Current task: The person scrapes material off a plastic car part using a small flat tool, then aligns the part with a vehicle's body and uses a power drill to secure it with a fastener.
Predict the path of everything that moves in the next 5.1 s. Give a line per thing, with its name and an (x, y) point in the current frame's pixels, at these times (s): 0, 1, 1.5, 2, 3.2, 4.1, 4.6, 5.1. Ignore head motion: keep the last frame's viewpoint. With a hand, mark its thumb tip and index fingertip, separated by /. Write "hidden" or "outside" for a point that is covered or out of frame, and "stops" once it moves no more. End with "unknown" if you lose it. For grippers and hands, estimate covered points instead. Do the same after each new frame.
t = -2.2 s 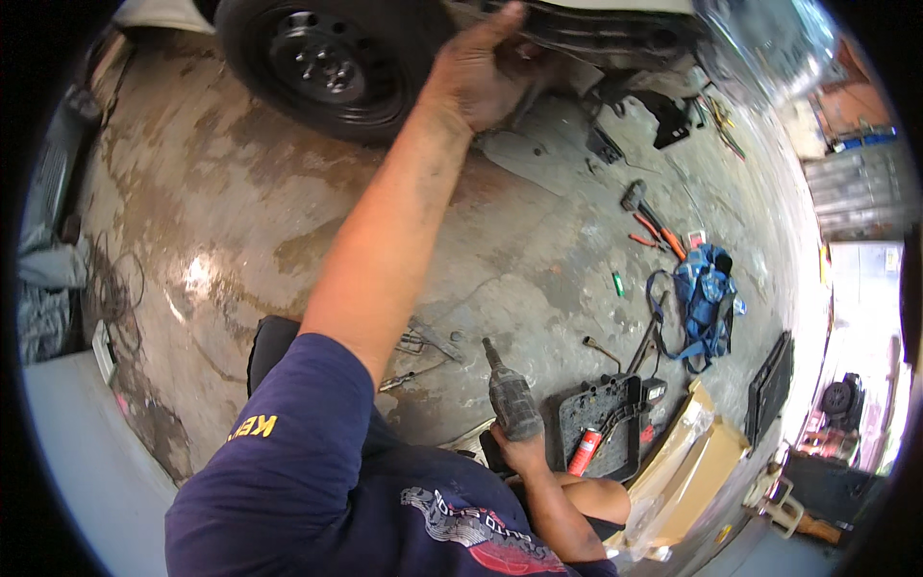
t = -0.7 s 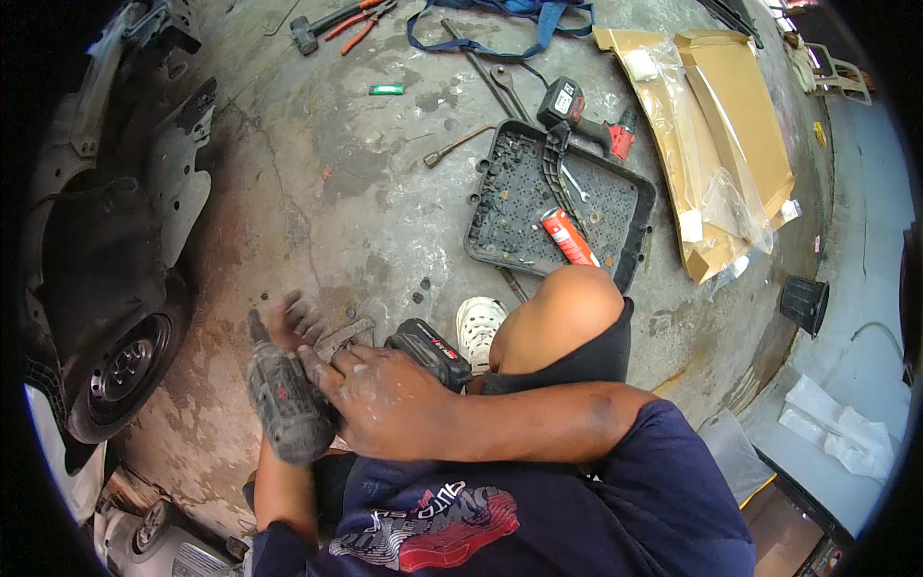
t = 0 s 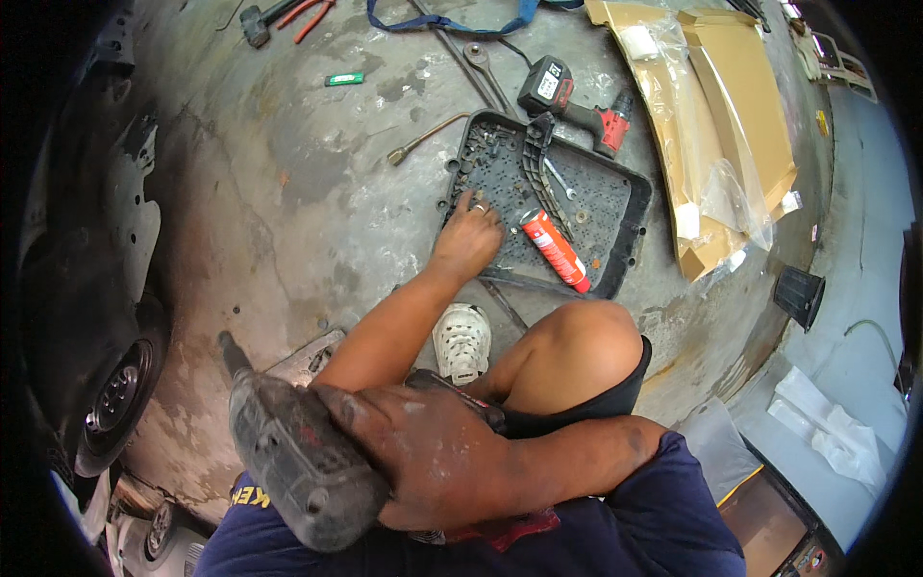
grey cordless impact wrench: (300, 454) (283, 469) (199, 515) (144, 479) (123, 501) (118, 498) (180, 503) (247, 519)
small metal bolt: hidden (161, 422) (144, 495) hidden hidden hidden hidden hidden
left hand: (494, 234)/(493, 230) (163, 431)/(158, 415) (146, 504)/(139, 484) (90, 495)/(79, 468) unknown
right hand: (372, 489)/(328, 389) (285, 472)/(251, 450) (242, 508)/(197, 490) (163, 484)/(138, 472) (153, 490)/(112, 473) (137, 502)/(111, 484) (188, 505)/(153, 489) (237, 493)/(211, 474)

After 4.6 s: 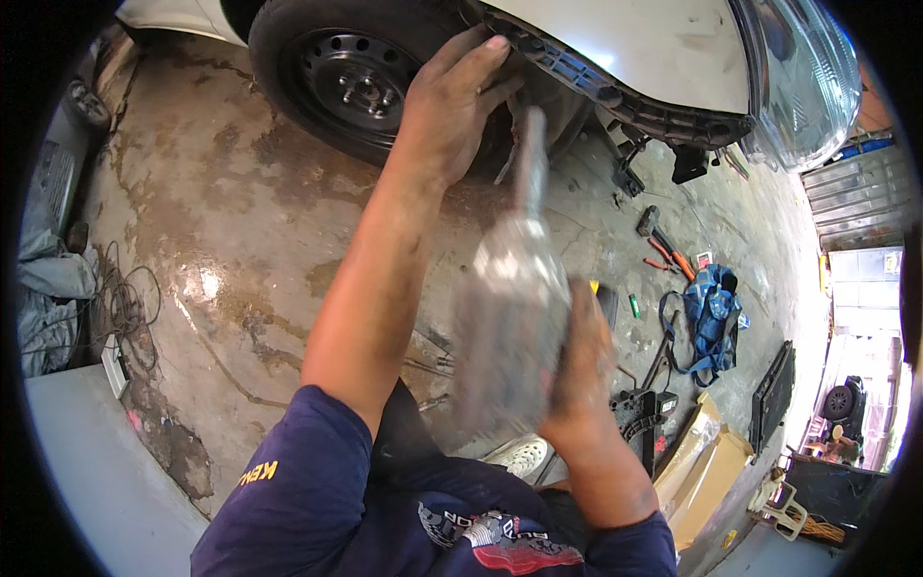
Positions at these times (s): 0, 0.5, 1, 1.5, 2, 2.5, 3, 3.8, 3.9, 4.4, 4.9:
grey cordless impact wrench: (511, 325) (618, 435) (627, 457) (603, 436) (609, 427) (605, 425) (647, 423) (626, 394) (621, 397) (586, 346) (537, 298)
left hand: (493, 35)/(510, 29) (537, 34)/(545, 31) (558, 50)/(536, 32) (624, 188)/(607, 163) (683, 115)/outside (702, 141)/(671, 33) (611, 369)/(630, 341) (566, 343)/(587, 306) (552, 364)/(574, 316) (559, 321)/(552, 281) (532, 339)/(527, 322)
right hand: (504, 335)/(544, 289) (576, 407)/(600, 385) (592, 437)/(612, 422) (581, 447)/(595, 425) (586, 448)/(599, 424) (587, 447)/(605, 410) (635, 454)/(657, 393) (619, 428)/(626, 373) (615, 433)/(619, 375) (611, 399)/(636, 349) (637, 404)/(639, 386)

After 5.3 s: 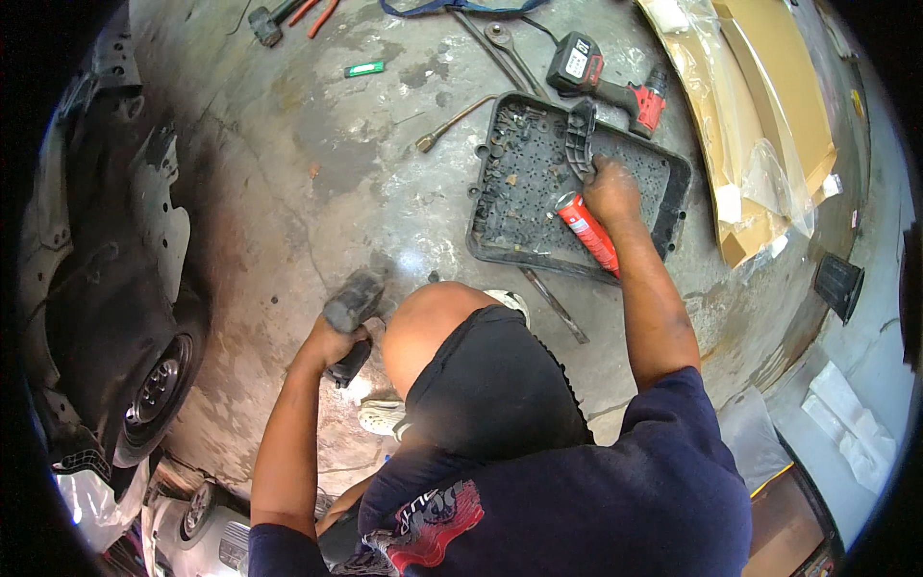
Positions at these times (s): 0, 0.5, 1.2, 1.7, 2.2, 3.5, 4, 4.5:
grey cordless impact wrench: (355, 300) (353, 219) (293, 229) (279, 280) (277, 313) (293, 416) (277, 401) (256, 385)
blue patterned backpack: (454, 4) (454, 4) (454, 4) (454, 4) (454, 4) outside outside (617, 17)
curved black plastic bracket: (581, 147) (631, 200) stops
left hand: (367, 334)/(364, 298) (366, 283)/(379, 244) (319, 264)/(304, 244) (304, 299)/(289, 282) (294, 327)/(280, 319) (310, 429)/(299, 424) (290, 415)/(282, 411) (271, 398)/(263, 394)
right hand: (596, 177)/(600, 160) (559, 165)/(544, 166) (565, 187)/(573, 163) (569, 84)/(580, 53) (573, 82)/(569, 51) (643, 44)/(642, 40) (725, 135)/(725, 129) (789, 152)/(796, 143)

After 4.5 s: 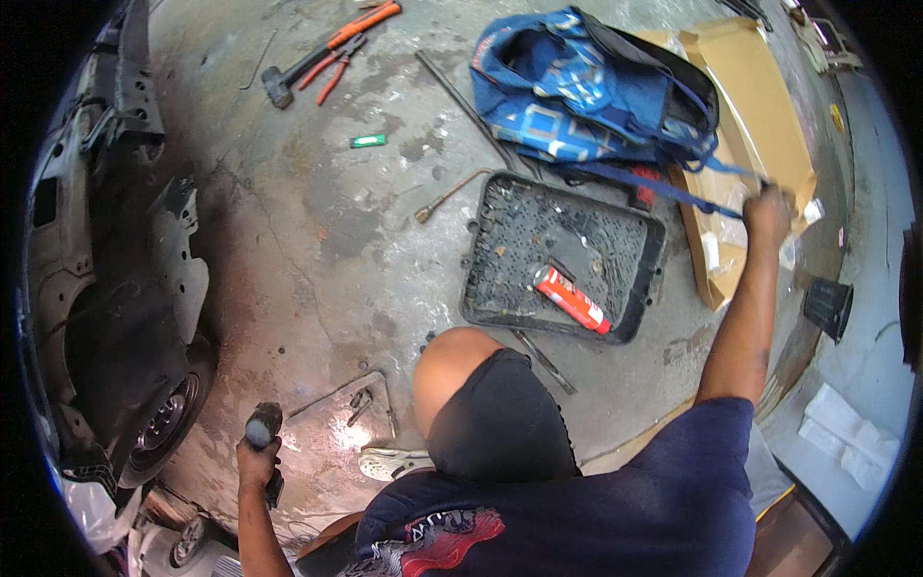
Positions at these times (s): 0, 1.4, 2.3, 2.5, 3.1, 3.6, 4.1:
grey cordless impact wrench: (263, 426) (284, 450) (315, 495) (315, 490) (313, 477) (292, 465) (278, 470)
blue patterned backpack: (591, 94) (601, 88) (554, 80) (542, 83) (557, 78) (580, 87) (564, 92)
left hand: (277, 439)/(269, 435) (299, 471)/(288, 462) (332, 508)/(324, 508) (331, 504)/(320, 501) (329, 491)/(319, 487) (309, 480)/(301, 476) (295, 483)/(283, 476)
right hand: (762, 196)/(769, 185) (496, 72)/(495, 72) (490, 76)/(493, 72) (482, 76)/(487, 74) (496, 77)/(499, 74) (447, 80)/(449, 81) (440, 83)/(440, 85)

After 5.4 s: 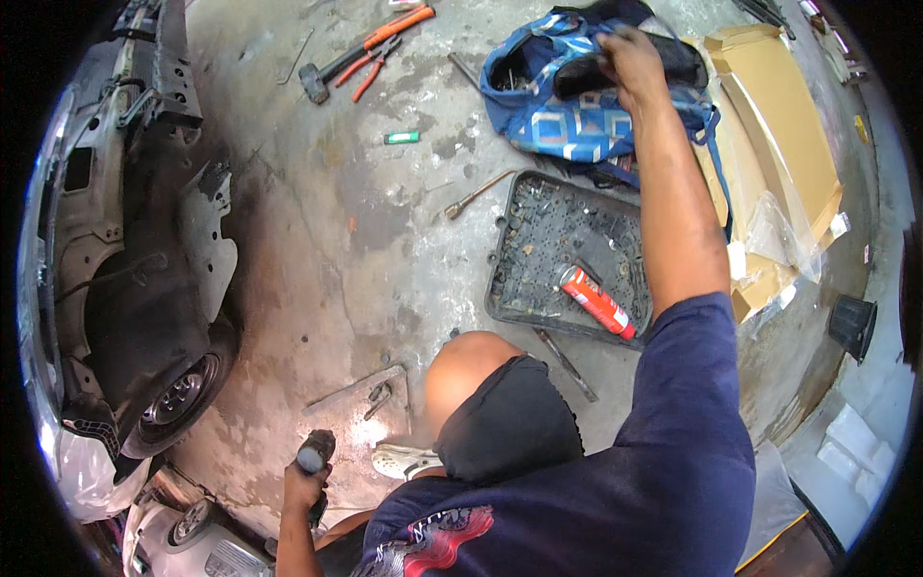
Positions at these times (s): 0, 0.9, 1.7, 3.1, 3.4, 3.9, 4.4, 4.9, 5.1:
grey cordless impact wrench: (314, 452) (315, 436) (317, 446) (324, 439) (330, 426) (326, 432) (337, 449) (310, 431) (312, 441)
blue patterned backpack: (594, 89) (586, 74) (560, 25) (621, 83) (608, 111) (564, 105) (520, 102) (545, 112) (500, 132)
left hand: (327, 467)/(318, 460) (327, 455)/(319, 447) (331, 459)/(322, 450) (337, 453)/(328, 443) (338, 447)/(329, 435) (338, 452)/(329, 439) (344, 456)/(334, 438) (322, 448)/(309, 437) (324, 456)/(312, 445)
right hand: (596, 37)/(596, 34) (546, 155)/(529, 110) outside (587, 165)/(584, 152) (535, 193)/(511, 150) (541, 199)/(515, 145) (604, 153)/(602, 134) (633, 124)/(621, 91) (578, 127)/(558, 90)

